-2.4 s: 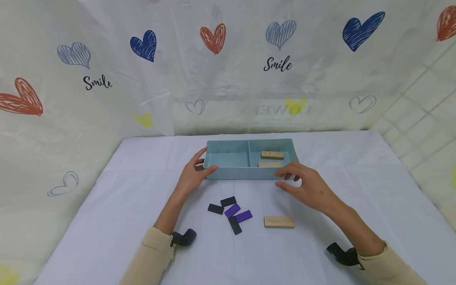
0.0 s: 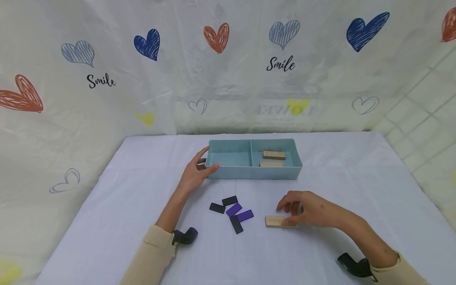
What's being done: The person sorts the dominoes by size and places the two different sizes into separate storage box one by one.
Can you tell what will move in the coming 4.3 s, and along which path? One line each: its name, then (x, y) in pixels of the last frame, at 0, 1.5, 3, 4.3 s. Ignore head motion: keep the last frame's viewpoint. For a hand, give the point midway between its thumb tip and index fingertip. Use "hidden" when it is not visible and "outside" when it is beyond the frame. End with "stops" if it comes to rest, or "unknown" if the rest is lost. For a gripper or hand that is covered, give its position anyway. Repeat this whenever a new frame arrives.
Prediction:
large wooden domino: (281, 222) (277, 205) (279, 175) (282, 158)
right hand: (287, 219) (286, 208) (288, 179) (291, 161)

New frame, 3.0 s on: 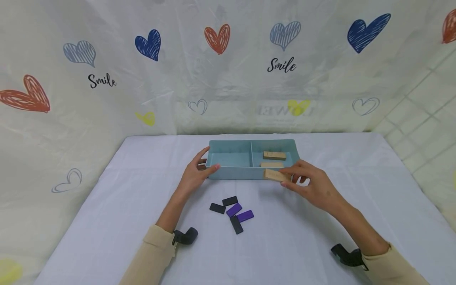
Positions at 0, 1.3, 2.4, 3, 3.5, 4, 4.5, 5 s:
large wooden domino: (279, 177) (282, 159) (276, 162) stops
right hand: (288, 180) (291, 162) (284, 162) (273, 176) (264, 188) (260, 196) (259, 203) (257, 210)

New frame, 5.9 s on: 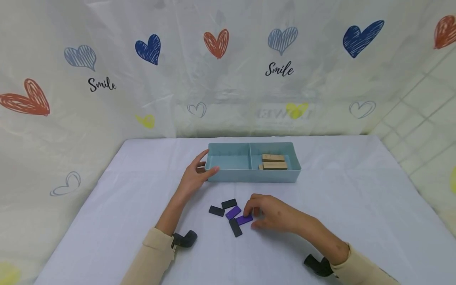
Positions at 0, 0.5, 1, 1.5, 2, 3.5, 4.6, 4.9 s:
small purple domino: (244, 219) (244, 221) (242, 216) (240, 203) (240, 188) (239, 162) (240, 168) (240, 168)
right hand: (255, 224) (254, 225) (253, 219) (249, 209) (250, 193) (246, 167) (248, 165) (246, 171)

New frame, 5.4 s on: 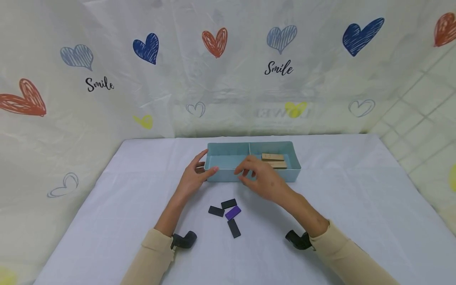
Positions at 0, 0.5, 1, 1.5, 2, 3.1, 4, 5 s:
small black domino: (229, 203) (229, 203) (229, 203) (229, 204) (229, 204) (226, 203) (228, 200) (228, 191)
right hand: (243, 178) (240, 189) (237, 200) (235, 207) (237, 207) (232, 204) (234, 203) (231, 192)

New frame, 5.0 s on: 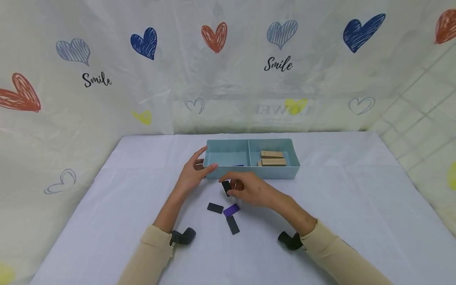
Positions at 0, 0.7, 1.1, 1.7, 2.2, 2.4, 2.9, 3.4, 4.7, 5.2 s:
small black domino: (227, 188) (231, 175) (231, 170) (233, 158) (235, 151) (236, 150) (236, 147) (223, 156) stops
right hand: (230, 189) (234, 176) (235, 170) (239, 156) (240, 149) (241, 148) (241, 144) (242, 150) (236, 185) (236, 194)

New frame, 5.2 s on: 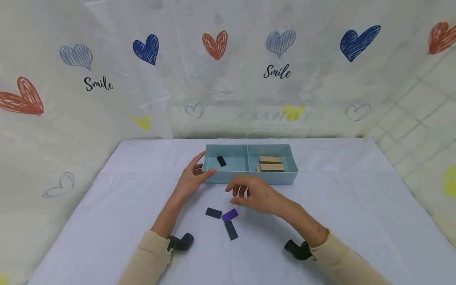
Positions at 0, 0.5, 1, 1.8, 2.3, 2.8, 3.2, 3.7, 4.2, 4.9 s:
small purple domino: (229, 215) (229, 215) (230, 215) (229, 216) (228, 207) (228, 197) (229, 193) (230, 184) (231, 174) (234, 166)
right hand: (234, 199) (236, 215) (238, 219) (238, 219) (237, 211) (237, 201) (238, 197) (239, 187) (240, 178) (242, 168)

